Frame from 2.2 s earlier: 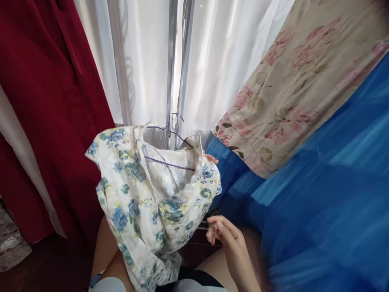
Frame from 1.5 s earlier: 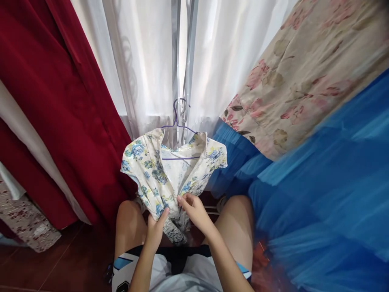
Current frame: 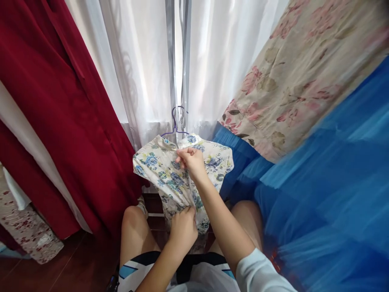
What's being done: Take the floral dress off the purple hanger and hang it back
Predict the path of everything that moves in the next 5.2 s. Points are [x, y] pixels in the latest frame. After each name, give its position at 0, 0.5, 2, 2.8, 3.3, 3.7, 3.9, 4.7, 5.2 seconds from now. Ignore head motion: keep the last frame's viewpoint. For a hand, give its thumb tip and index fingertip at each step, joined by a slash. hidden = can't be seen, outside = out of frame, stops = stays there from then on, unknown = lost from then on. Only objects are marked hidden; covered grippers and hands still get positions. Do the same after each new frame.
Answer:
white dress with blue flowers: [181, 185] [178, 186] [178, 184] [190, 238] [218, 243] [214, 238] [213, 216] [182, 192] [181, 181]
left hand: [190, 222]/[196, 218] [172, 168]/[174, 158] [137, 154]/[136, 158] [198, 193]/[198, 195] [200, 264]/[200, 237] unknown
right hand: [177, 150]/[179, 156] [181, 150]/[182, 157] [192, 170]/[196, 179] [187, 217]/[192, 203] [204, 223]/[208, 218] [216, 205]/[219, 207] [220, 172]/[222, 172] [193, 146]/[188, 142] [198, 145]/[191, 143]

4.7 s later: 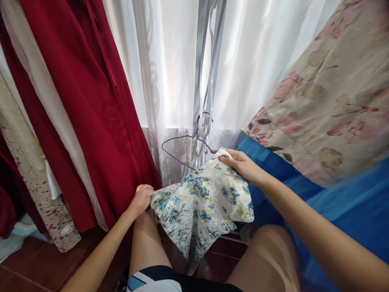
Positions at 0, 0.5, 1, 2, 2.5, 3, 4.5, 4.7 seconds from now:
white dress with blue flowers: [201, 207] [200, 194] [197, 196] [151, 232] [187, 205] [197, 208] [196, 207] [195, 205]
purple wire hanger: [191, 148] [191, 148] [191, 148] [156, 164] [209, 157] [208, 153] stops
left hand: [150, 195]/[154, 199] [168, 137]/[171, 134] [164, 143]/[165, 147] [183, 164]/[175, 168] unknown

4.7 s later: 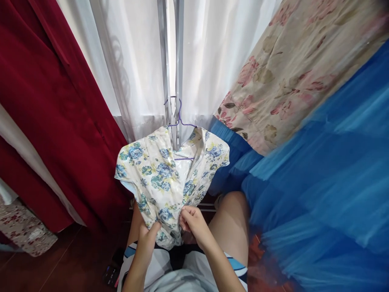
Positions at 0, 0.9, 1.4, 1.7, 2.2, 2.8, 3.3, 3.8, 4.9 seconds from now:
white dress with blue flowers: [170, 185] [177, 177] [177, 178] [177, 174] [179, 173] [194, 202] [173, 226] [188, 212] [177, 183]
left hand: [160, 219]/[154, 205] [187, 218]/[190, 220] [175, 180]/[173, 172] [184, 137]/[186, 137] [124, 143]/[126, 145] [188, 173]/[193, 173] [192, 184]/[193, 190] [173, 206]/[175, 205] [155, 140]/[154, 137]
right hand: [178, 209]/[182, 222] [183, 153]/[183, 162] [188, 138]/[186, 146] [185, 138]/[184, 145] [185, 166]/[188, 174] [198, 198]/[201, 193] [173, 217]/[168, 206] [190, 186]/[190, 189] [197, 161]/[201, 150]

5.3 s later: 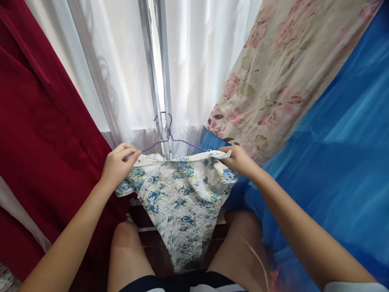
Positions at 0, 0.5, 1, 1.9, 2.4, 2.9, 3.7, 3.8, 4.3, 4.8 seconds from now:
white dress with blue flowers: [181, 201] [182, 201] [171, 192] hidden hidden [155, 206] [162, 195] [161, 198] [162, 197] [163, 193]
purple wire hanger: [171, 146] [171, 146] [171, 146] hidden hidden [161, 151] stops

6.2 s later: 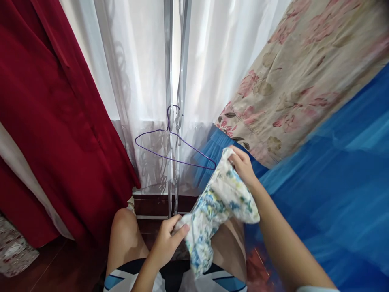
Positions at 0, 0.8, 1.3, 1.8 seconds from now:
white dress with blue flowers: [216, 207] [164, 187] [170, 195] [169, 193]
left hand: [189, 227]/[187, 231] [119, 142]/[123, 144] [136, 137]/[132, 142] [139, 134]/[140, 142]
right hand: [225, 155]/[225, 159] [185, 151]/[187, 148] unknown

